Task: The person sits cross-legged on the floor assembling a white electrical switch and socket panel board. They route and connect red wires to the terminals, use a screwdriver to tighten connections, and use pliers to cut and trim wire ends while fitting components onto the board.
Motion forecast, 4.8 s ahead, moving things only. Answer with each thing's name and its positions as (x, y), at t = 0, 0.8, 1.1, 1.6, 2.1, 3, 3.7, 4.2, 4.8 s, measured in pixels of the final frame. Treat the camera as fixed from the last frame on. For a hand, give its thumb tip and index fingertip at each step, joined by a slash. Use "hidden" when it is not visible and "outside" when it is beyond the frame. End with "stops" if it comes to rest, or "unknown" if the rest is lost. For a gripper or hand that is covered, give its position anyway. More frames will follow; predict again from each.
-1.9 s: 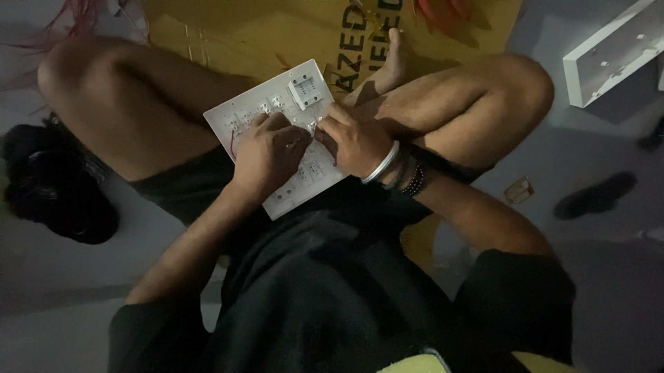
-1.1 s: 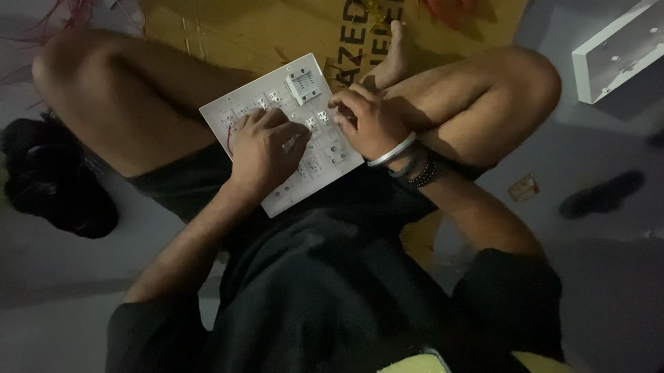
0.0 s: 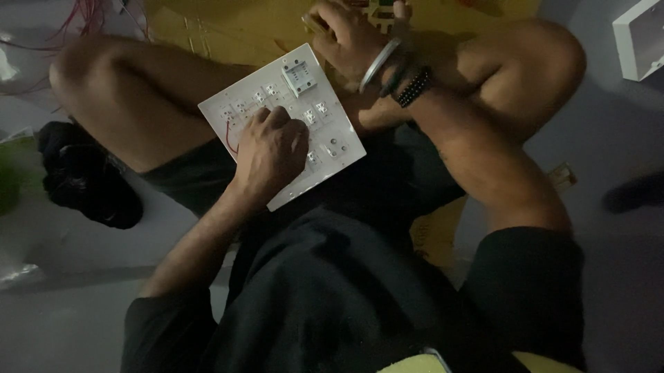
yellow screwdriver: (313, 24) (317, 58) (316, 59) (315, 60) (317, 62) (316, 63) (316, 68) (312, 70) (358, 65)
short red jumper wire: (228, 135) (225, 141) (224, 142) (225, 141) (227, 141) (226, 142) (230, 143) (232, 145) (224, 148)
right hand: (317, 34)/(314, 21) (311, 72)/(314, 54) (311, 74)/(312, 56) (311, 77)/(310, 58) (313, 78)/(312, 58) (314, 79)/(312, 58) (318, 84)/(314, 62) (317, 85)/(309, 66) (330, 62)/(330, 21)

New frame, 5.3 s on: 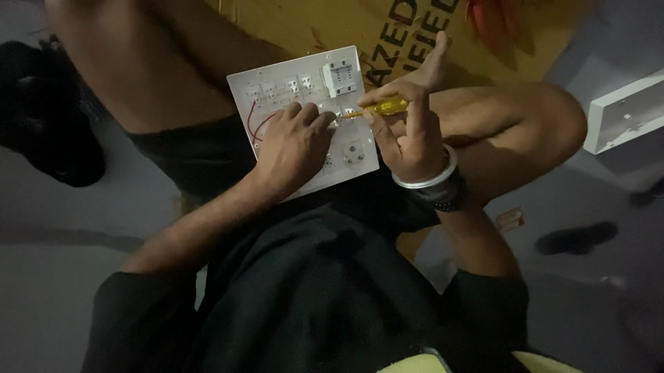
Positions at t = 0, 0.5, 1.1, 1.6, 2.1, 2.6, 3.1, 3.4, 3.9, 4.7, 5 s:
white switch and socket panel: (306, 121) (317, 116) (325, 103) stops
yellow screwdriver: (380, 108) (387, 107) (408, 11) outside outside outside outside outside outside outside hidden
red-handled pliers: (488, 17) (488, 17) (488, 17) outside outside outside outside outside outside outside outside
short red jumper wire: (255, 126) (263, 116) (273, 101) stops
left hand: (328, 137)/(327, 123) (306, 132)/(301, 102) outside outside outside outside outside outside outside outside outside
right hand: (367, 112)/(384, 86) (379, 105)/(401, 72) outside outside outside outside outside outside outside outside outside

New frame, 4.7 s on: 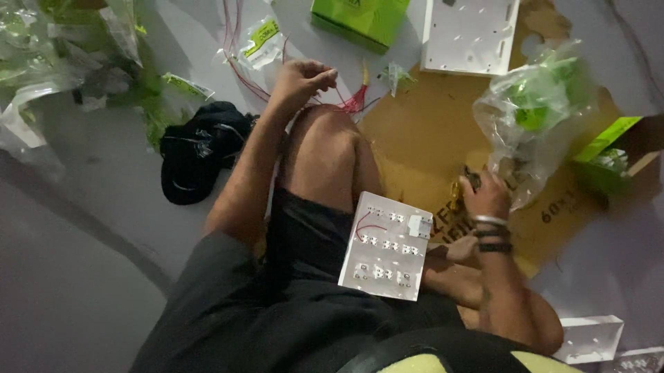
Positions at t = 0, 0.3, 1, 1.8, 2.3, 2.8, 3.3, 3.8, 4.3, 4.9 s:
bundle of red wires: (351, 104) (351, 104) (344, 100) (348, 87) (343, 70) (330, 69) (337, 70) (348, 76) (352, 79) (355, 76)
left hand: (334, 74)/(332, 75) (358, 68)/(357, 71) (285, 90)/(280, 89) (332, 95)/(332, 92) (330, 82)/(325, 81) (316, 81)/(316, 78) (316, 82)/(319, 77) (331, 93)/(332, 89) (331, 91)/(333, 87) (339, 90)/(339, 90)
right hand: (459, 182)/(472, 176) (370, 122)/(377, 107) (372, 83)/(371, 77) (391, 70)/(393, 65) (364, 90)/(359, 91) (359, 87)/(357, 86) (359, 84)/(356, 85) (355, 91)/(359, 80) (358, 93)/(372, 75) (360, 85)/(355, 87)

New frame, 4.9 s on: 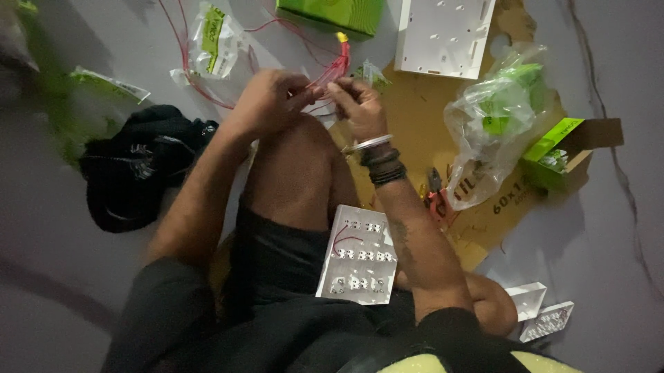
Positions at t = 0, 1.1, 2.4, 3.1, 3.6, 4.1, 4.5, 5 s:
red-handled pliers: (437, 195) hidden hidden (422, 189) (425, 180) (386, 126) (376, 121) (372, 124)
bundle of red wires: (330, 75) (364, 53) (326, 84) (297, 88) stops
single red wire: hidden hidden (374, 103) (392, 61) (421, 46) (420, 73) (421, 76) (416, 73)
left hand: (314, 90)/(312, 89) (356, 63)/(353, 52) (335, 54)/(324, 47) (371, 71)/(368, 73) (364, 60)/(361, 64) (370, 68)/(368, 68) (379, 75)/(376, 76) (375, 70)/(372, 72)
right hand: (336, 85)/(330, 86) (390, 75)/(391, 99) (398, 115)/(396, 127) (425, 179)/(434, 173) (417, 191)/(433, 181) (391, 146)/(390, 116) (384, 137)/(385, 102) (372, 133)/(369, 118)

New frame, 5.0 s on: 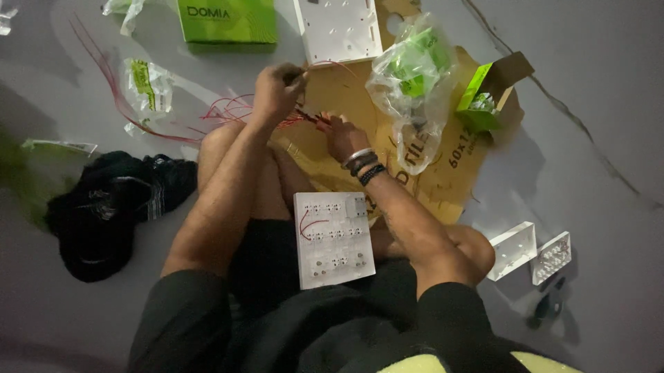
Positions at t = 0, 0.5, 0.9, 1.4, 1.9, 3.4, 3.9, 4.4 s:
red-handled pliers: (323, 122) (324, 115) (317, 116) (315, 121) (313, 121) (322, 143) (361, 152) (419, 164)
single red wire: (342, 65) (340, 68) (343, 70) (353, 71) (351, 63) hidden (331, 44) (346, 101)
left hand: (306, 74)/(304, 77) (313, 79)/(311, 83) (314, 80)/(310, 84) (312, 79)/(310, 81) (309, 73)/(306, 79) (284, 58)/(283, 61) (294, 68)/(294, 70) (318, 108)/(319, 93)
right hand: (328, 131)/(320, 118) (328, 123)/(329, 107) (328, 125)/(330, 100) (325, 137)/(314, 114) (324, 128)/(322, 106) (337, 143)/(336, 143) (358, 162)/(355, 164) (408, 172)/(410, 175)

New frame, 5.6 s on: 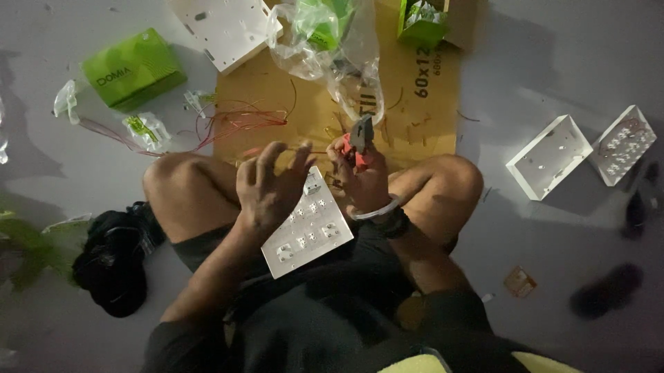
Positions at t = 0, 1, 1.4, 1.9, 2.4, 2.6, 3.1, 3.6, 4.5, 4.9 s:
yellow screwdriver: hidden (328, 140) (328, 140) (328, 140) (328, 140) (328, 140) (328, 140) (334, 137) (325, 190) (319, 182)
red-handled pliers: (359, 147) (349, 173) (317, 178) (289, 176) (244, 172) (310, 124) (339, 127) (350, 129) stops
single red wire: (311, 152) (312, 155) (316, 173) hidden hidden hidden (256, 132) (244, 189) (246, 187) (251, 193)
left hand: (307, 164)/(306, 146) (319, 157)/(317, 152) (329, 164)/(310, 169) (316, 140)/(302, 163) (250, 124)/(252, 153) (213, 130)/(218, 152) (259, 147)/(261, 146) (292, 226)/(293, 219) (297, 221)/(305, 214) (296, 217)/(305, 204)
right hand: (334, 156)/(335, 149) (338, 186)/(339, 176) (330, 189)/(327, 177) (313, 182)/(310, 184) (325, 148)/(322, 159) (335, 135)/(342, 135) (338, 149)/(343, 130) (341, 152)/(342, 129) (317, 215)/(320, 216) (315, 199)/(325, 207)

